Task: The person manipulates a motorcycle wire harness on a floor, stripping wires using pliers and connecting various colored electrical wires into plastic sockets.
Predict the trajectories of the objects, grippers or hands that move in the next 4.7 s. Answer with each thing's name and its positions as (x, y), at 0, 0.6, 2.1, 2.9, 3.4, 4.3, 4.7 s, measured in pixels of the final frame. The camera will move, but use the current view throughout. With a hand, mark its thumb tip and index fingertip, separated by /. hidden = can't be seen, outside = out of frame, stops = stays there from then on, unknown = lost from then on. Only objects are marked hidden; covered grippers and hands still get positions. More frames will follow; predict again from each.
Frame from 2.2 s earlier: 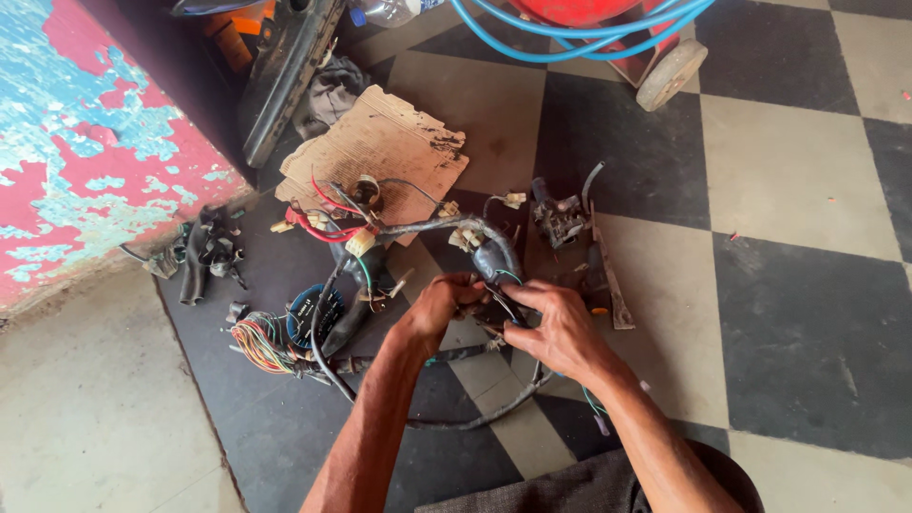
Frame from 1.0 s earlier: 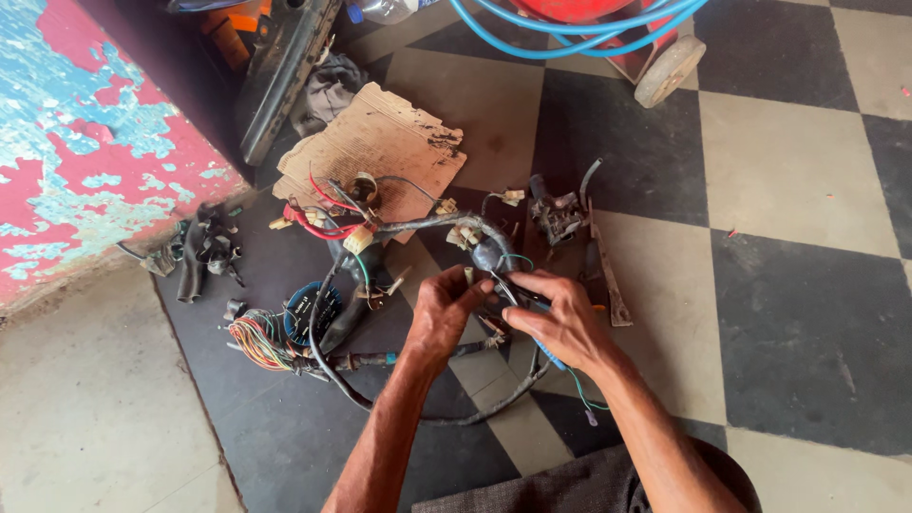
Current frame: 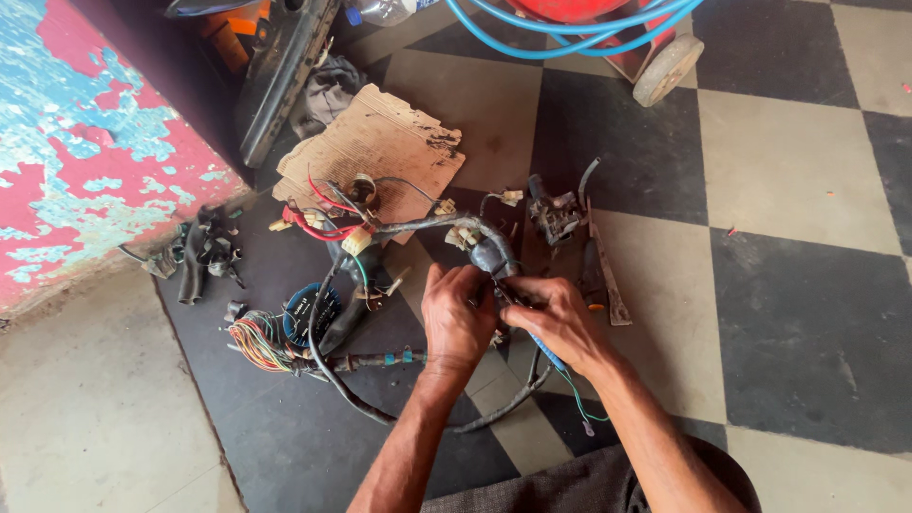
blue-handled wire stripping pliers: (529, 328) (531, 332) (533, 326) (529, 349) (531, 315) (536, 317) (543, 358)
right hand: (507, 312)/(497, 293) (511, 319)/(500, 284) (508, 310)/(495, 296) (500, 317)/(500, 283) (518, 299)/(505, 296) (541, 290)/(499, 280) (513, 301)/(504, 289)

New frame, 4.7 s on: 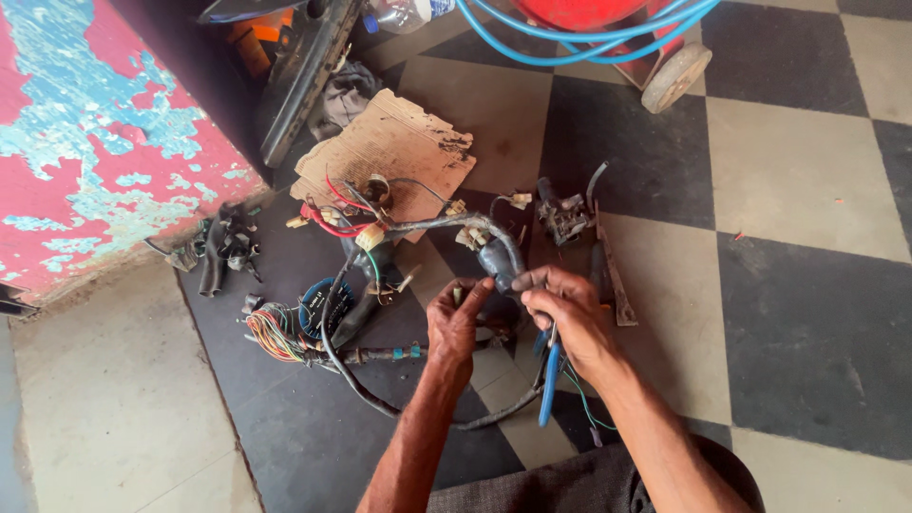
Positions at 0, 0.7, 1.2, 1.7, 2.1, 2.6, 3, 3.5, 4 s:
motorcycle wire harness: (497, 259) (497, 271) (492, 281) (481, 290) (483, 287) (487, 292) (491, 268) (496, 286) (491, 263)
blue-handled wire stripping pliers: (550, 356) (489, 423) (489, 423) (489, 423) (489, 423) (489, 423) (489, 423) (501, 413) hidden
left hand: (487, 282)/(489, 289) (496, 330)/(507, 315) (489, 289)/(494, 306) (477, 306)/(489, 294) (471, 308)/(486, 309) (480, 329)/(491, 329) (451, 264)/(460, 270) (494, 312)/(498, 312) (488, 292)/(486, 286)
right hand: (522, 300)/(513, 289) (534, 319)/(539, 318) (509, 290)/(500, 277) (517, 292)/(514, 296) (509, 295)/(509, 304) (499, 312)/(498, 318) (507, 272)/(521, 262) (503, 426)/(495, 384) (657, 441)/(642, 420)

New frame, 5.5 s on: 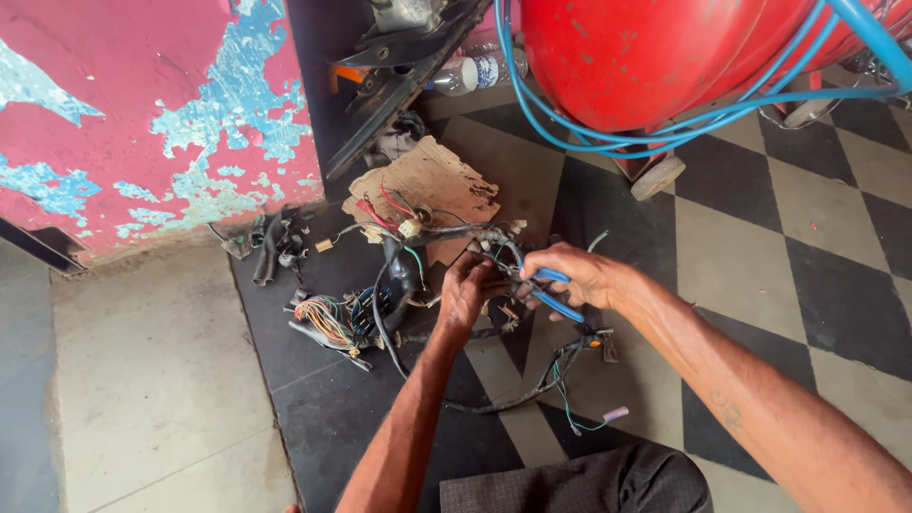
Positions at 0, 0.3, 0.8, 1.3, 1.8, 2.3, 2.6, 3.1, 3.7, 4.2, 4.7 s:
motorcycle wire harness: (494, 252) (493, 251) (489, 252) (489, 252) (486, 252) (487, 256) (497, 260) (495, 271) (492, 263) stops
blue-handled wire stripping pliers: (544, 286) (540, 285) (541, 283) (539, 287) (534, 296) (547, 330) (545, 319) (547, 343) (557, 338) (542, 326) (542, 326)
left hand: (485, 262)/(494, 264) (483, 265)/(485, 266) (488, 266)/(489, 266) (488, 266)/(489, 266) (483, 269)/(493, 269) (512, 265)/(497, 255) (503, 242)/(511, 245) (470, 233)/(466, 231) (456, 233)/(468, 232) (457, 244)/(470, 243) (465, 259)/(474, 256)
right hand: (524, 271)/(521, 282) (518, 271)/(520, 284) (517, 273)/(524, 285) (520, 278)/(526, 288) (529, 303)/(520, 297) (544, 325)/(532, 318) (525, 313)/(513, 310) (501, 346)/(490, 326) (517, 344)/(503, 340) (479, 289)/(485, 282) (490, 291)/(486, 287)

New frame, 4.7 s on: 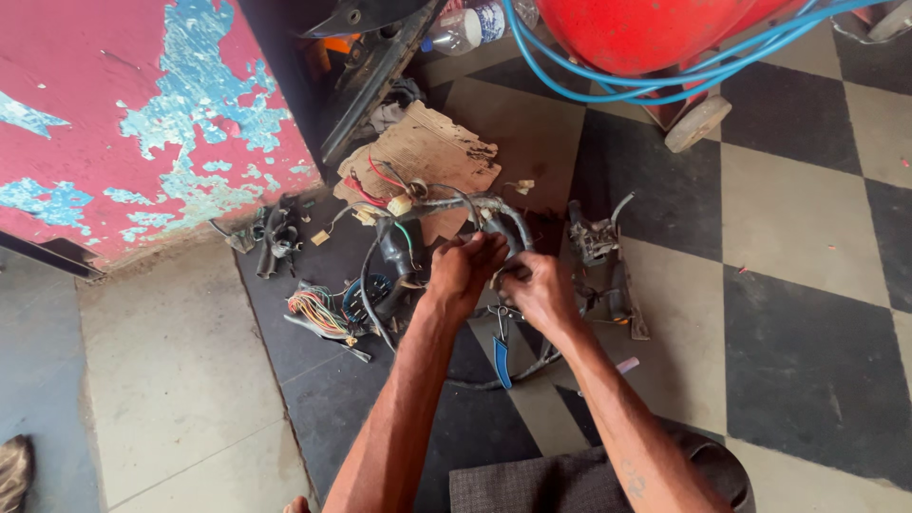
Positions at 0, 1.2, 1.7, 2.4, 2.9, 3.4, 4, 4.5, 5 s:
blue-handled wire stripping pliers: (503, 342) (503, 342) (503, 342) (545, 305) (593, 360) (572, 370) (569, 346) (567, 329) (540, 233)
left hand: (474, 241)/(485, 236) (513, 273)/(518, 279) (495, 283)/(505, 289) (513, 286)/(515, 294) (500, 275)/(505, 281) (514, 281)/(517, 290) (519, 288)/(518, 294) (516, 272)/(514, 271) (505, 212)/(513, 214)
right hand: (499, 276)/(496, 272) (533, 268)/(530, 270) (556, 287)/(553, 284) (488, 336)/(510, 305) (625, 367)/(604, 349) (559, 353)/(538, 353) (579, 399)/(556, 383) (565, 346)/(558, 319) (551, 269)/(548, 213)

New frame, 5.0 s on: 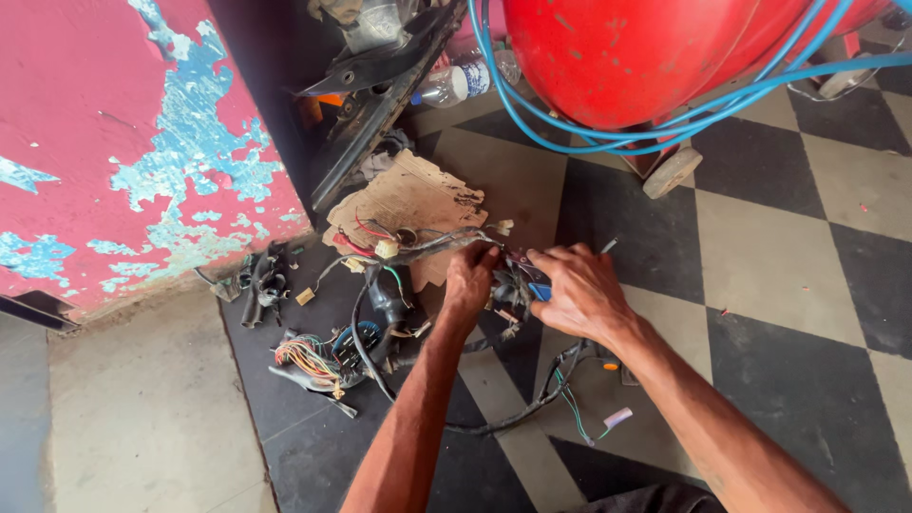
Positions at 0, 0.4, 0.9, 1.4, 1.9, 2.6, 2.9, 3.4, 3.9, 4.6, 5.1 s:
blue-handled wire stripping pliers: (533, 282) (520, 279) (522, 285) (518, 331) (537, 359) (549, 371) (542, 386) (528, 356) (493, 360) (513, 358) (520, 367)
left hand: (493, 250)/(501, 253) (493, 253)/(500, 255) (496, 260)/(497, 258) (508, 263)/(502, 270) (519, 280)/(521, 274) (531, 295)/(530, 296) (463, 251)/(455, 257) (462, 278)/(462, 265) (483, 297)/(478, 291) (485, 304)/(487, 306) (498, 308)/(500, 315)
right hand: (541, 308)/(535, 252) (536, 304)/(529, 253) (547, 302)/(530, 260) (522, 336)/(511, 318) (515, 367)/(514, 343) (530, 398)/(533, 379) (524, 426)/(528, 392) (519, 357)/(517, 330) (506, 315)/(504, 293) (516, 305)/(518, 309) (517, 316)/(512, 319)

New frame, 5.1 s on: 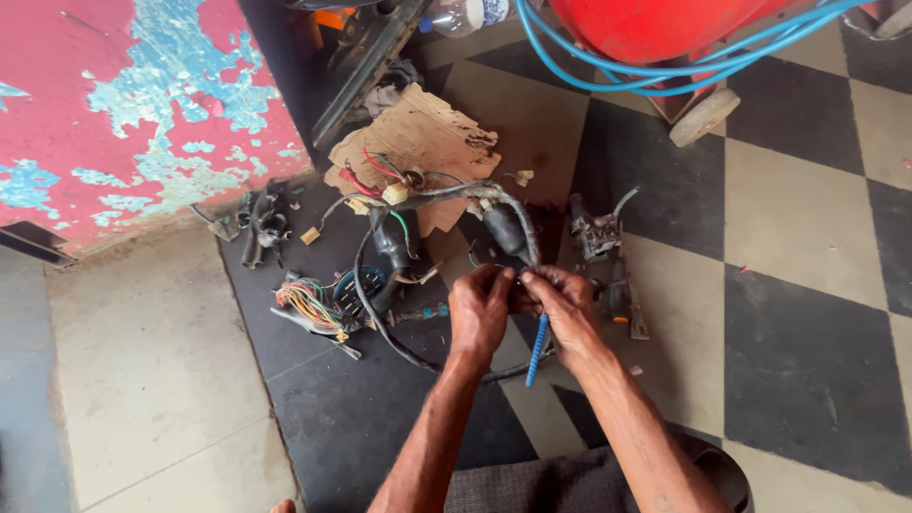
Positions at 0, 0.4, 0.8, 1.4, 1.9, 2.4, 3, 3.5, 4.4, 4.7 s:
blue-handled wire stripping pliers: (542, 331) (539, 330) (554, 336) hidden hidden (571, 299) (569, 300) (574, 296) (557, 307) (569, 307)
left hand: (508, 268)/(509, 276) (513, 277)/(512, 276) (516, 279)/(517, 285) (506, 279)/(508, 281) (514, 264)/(521, 270) (532, 258)/(529, 261) (534, 256)/(530, 260) (551, 268)/(543, 258) (535, 273)/(533, 274) (529, 269)/(524, 270)
right hand: (528, 279)/(522, 281) (527, 282)/(524, 279) (539, 284)/(537, 281) (556, 426)/(563, 399) (561, 417)/(570, 361) (566, 321)/(578, 270) (565, 321)/(573, 265) (570, 324)/(564, 277) (554, 329)/(554, 283) (562, 328)/(576, 277)

